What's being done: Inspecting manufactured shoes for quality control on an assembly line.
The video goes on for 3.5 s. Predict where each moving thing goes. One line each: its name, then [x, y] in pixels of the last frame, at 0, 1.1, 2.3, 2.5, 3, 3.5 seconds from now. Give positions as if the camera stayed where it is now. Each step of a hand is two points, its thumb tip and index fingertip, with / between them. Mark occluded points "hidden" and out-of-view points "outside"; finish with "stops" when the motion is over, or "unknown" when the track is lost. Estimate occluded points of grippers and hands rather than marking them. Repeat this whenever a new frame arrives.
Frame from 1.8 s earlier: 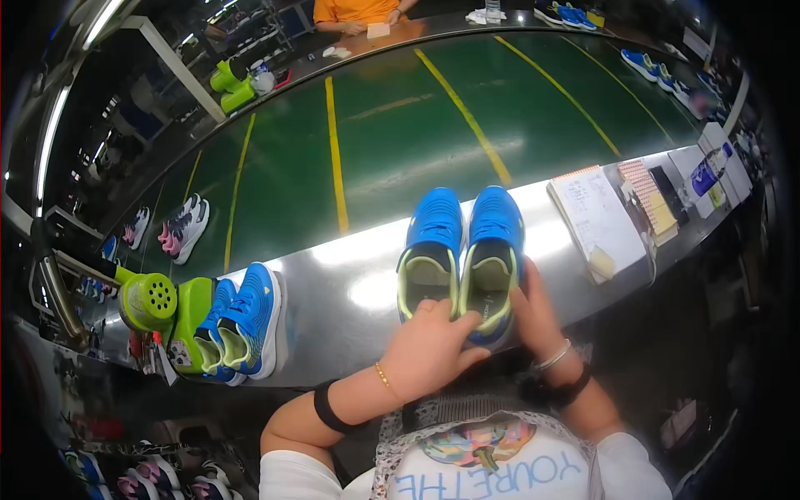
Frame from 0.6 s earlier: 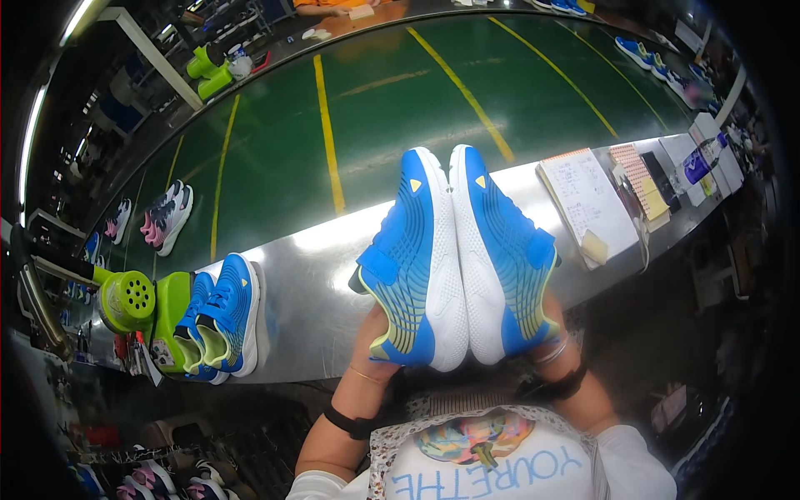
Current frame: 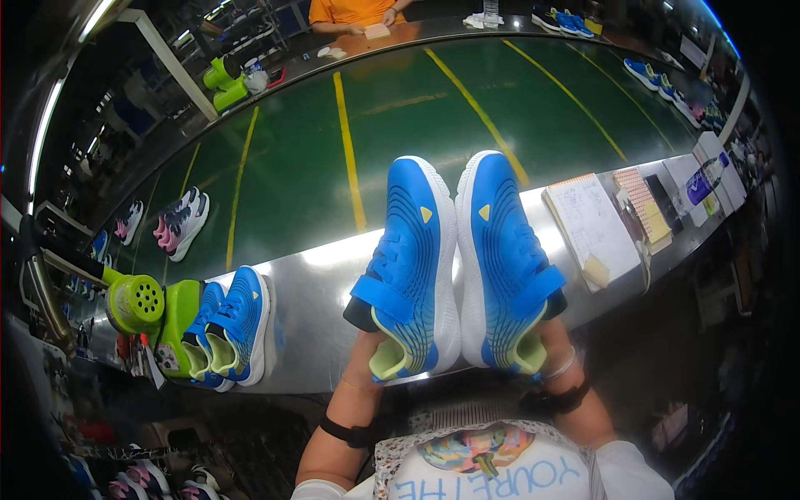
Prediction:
blue sneaker with lime lining: [410, 269] [409, 259] [406, 292] [406, 291] [402, 289] [398, 290]
blue sneaker with lime lining: [505, 265] [502, 258] [499, 291] stops
left hand: [393, 318]/[406, 299] [408, 347]/[376, 298] [371, 297]/[376, 278] stops
right hand: [526, 300]/[504, 289] [512, 326]/[536, 271] [524, 292]/[518, 271] stops

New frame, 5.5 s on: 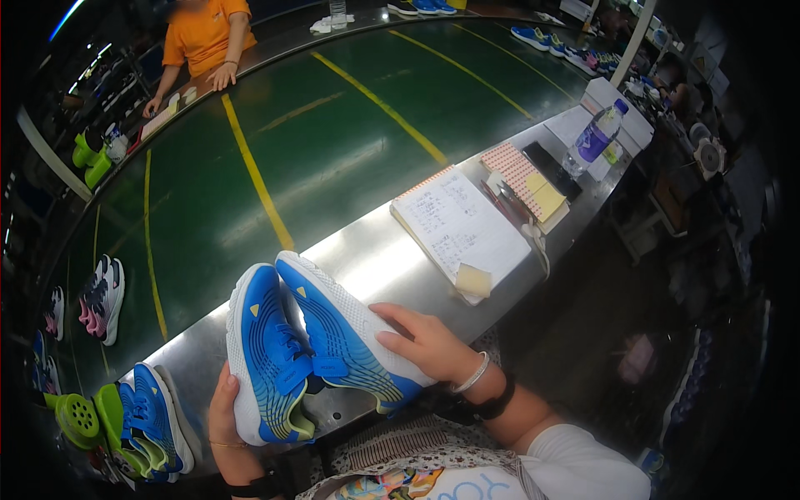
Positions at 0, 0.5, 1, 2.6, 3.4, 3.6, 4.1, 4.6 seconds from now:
blue sneaker with lime lining: [266, 356] [267, 357] [267, 357] [292, 341] [302, 312] stops
blue sneaker with lime lining: [350, 335] hidden hidden [388, 301] [386, 274] [384, 275] [369, 273] [348, 284]
left hand: [232, 376]/[246, 349] [233, 376]/[246, 349] [233, 376]/[248, 350] [244, 363]/[242, 334] [249, 346]/[275, 322] [249, 347]/[273, 324] [246, 350]/[255, 330] [259, 366]/[253, 339]

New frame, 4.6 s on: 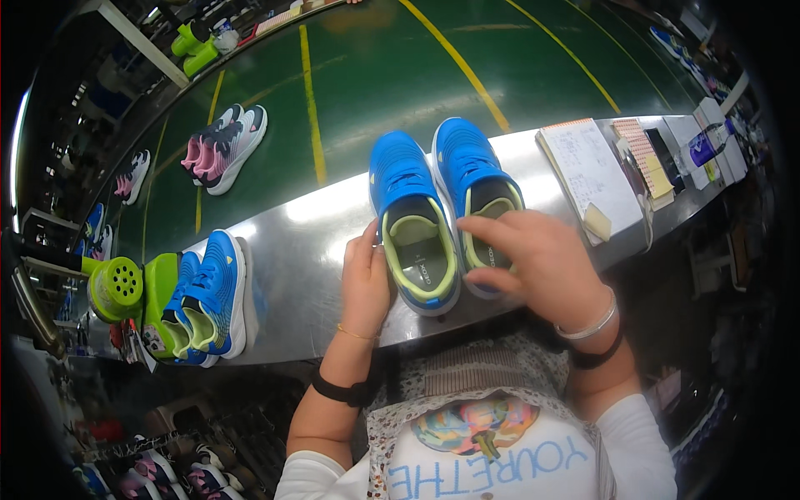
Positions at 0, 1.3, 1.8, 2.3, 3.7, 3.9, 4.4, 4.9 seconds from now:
blue sneaker with lime lining: [412, 219] [499, 118] [546, 47] stops
blue sneaker with lime lining: [478, 200] [538, 89] [586, 53] stops
pink, navy and white sneaker: [212, 141] [212, 141] [212, 141] [224, 139] [352, 253] [348, 252] [356, 255] [350, 244]
pink, navy and white sneaker: [235, 150] [235, 150] [235, 150] [252, 152] [429, 241] [442, 243] [445, 246] [424, 238]
left hand: [375, 251]/[376, 222] [408, 299]/[402, 280] [364, 291]/[365, 267] [230, 195]/[227, 161] [357, 285]/[352, 254] [346, 280]/[354, 253] [351, 287]/[367, 259] [377, 307]/[332, 259]
right hand: [478, 265]/[482, 229] [530, 177]/[531, 130] [518, 235]/[518, 210] [478, 292]/[481, 272] [467, 264]/[465, 231] [476, 265]/[464, 237] [480, 261]/[466, 233] [455, 303]/[466, 252]

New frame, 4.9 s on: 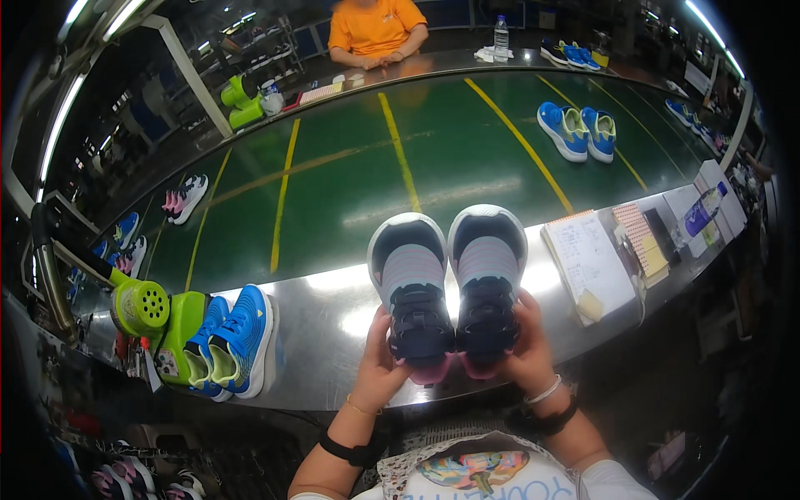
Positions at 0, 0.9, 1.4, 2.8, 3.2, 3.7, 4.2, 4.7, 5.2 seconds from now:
pink, navy and white sneaker: [412, 294] [404, 296] [404, 298] [471, 303] stops
pink, navy and white sneaker: [486, 287] [490, 294] [492, 295] [489, 314] [483, 310] stops
left hand: [419, 360]/[383, 311] [405, 362]/[386, 327] [408, 363]/[394, 328] [460, 344]/[420, 277] [442, 349]/[401, 285] [442, 344]/[394, 285] [444, 346]/[393, 286] [449, 343]/[400, 285] [445, 341]/[400, 284]
right hand: [494, 355]/[510, 307] [486, 357]/[502, 326] [489, 354]/[502, 331] [618, 284]/[626, 274] [643, 274]/[648, 262] [635, 277]/[640, 260] [635, 273]/[636, 260] [637, 270]/[636, 261] [639, 269]/[636, 254]

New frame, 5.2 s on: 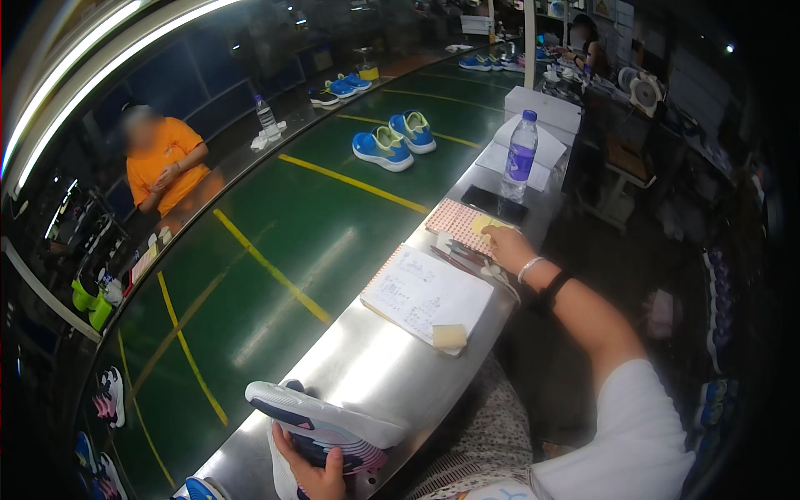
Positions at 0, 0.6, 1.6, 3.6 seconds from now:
pink, navy and white sneaker: [285, 465] [285, 465] [285, 465] outside
pink, navy and white sneaker: [325, 427] [369, 409] [395, 435] outside
left hand: [338, 449]/[274, 426] [385, 440]/[328, 395] [412, 465]/[369, 413] outside
right hand: [494, 242]/[483, 231] [460, 273]/[445, 249] [409, 390]/[367, 393] [327, 326]/[323, 312]

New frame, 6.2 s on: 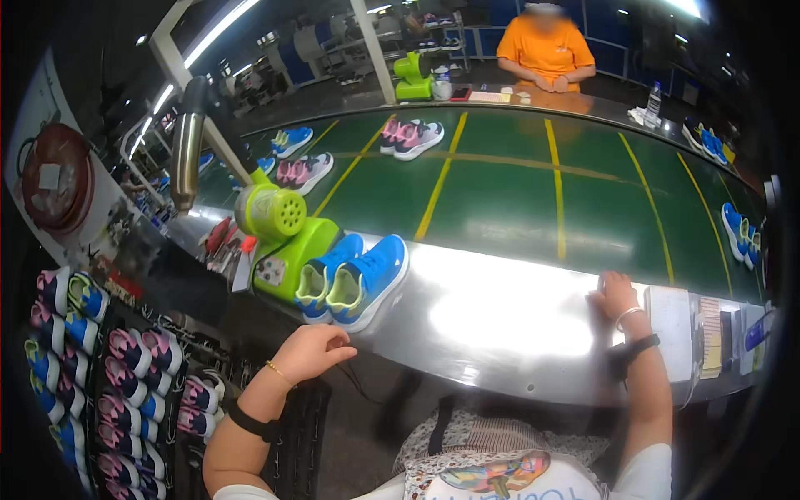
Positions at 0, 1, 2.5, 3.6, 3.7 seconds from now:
pink, navy and white sneaker: [400, 132] [404, 128] [547, 309] [543, 283] [543, 284]
pink, navy and white sneaker: [419, 141] [409, 146] [568, 331] [589, 316] [588, 316]
left hand: [351, 352]/[340, 341] [398, 185]/[397, 161] [491, 334]/[497, 312] [497, 355]/[497, 300] [499, 357]/[497, 303]
right hand: [592, 296]/[603, 278] [556, 393]/[583, 388] [562, 359]/[575, 341] [569, 383]/[600, 338] [566, 385]/[600, 340]

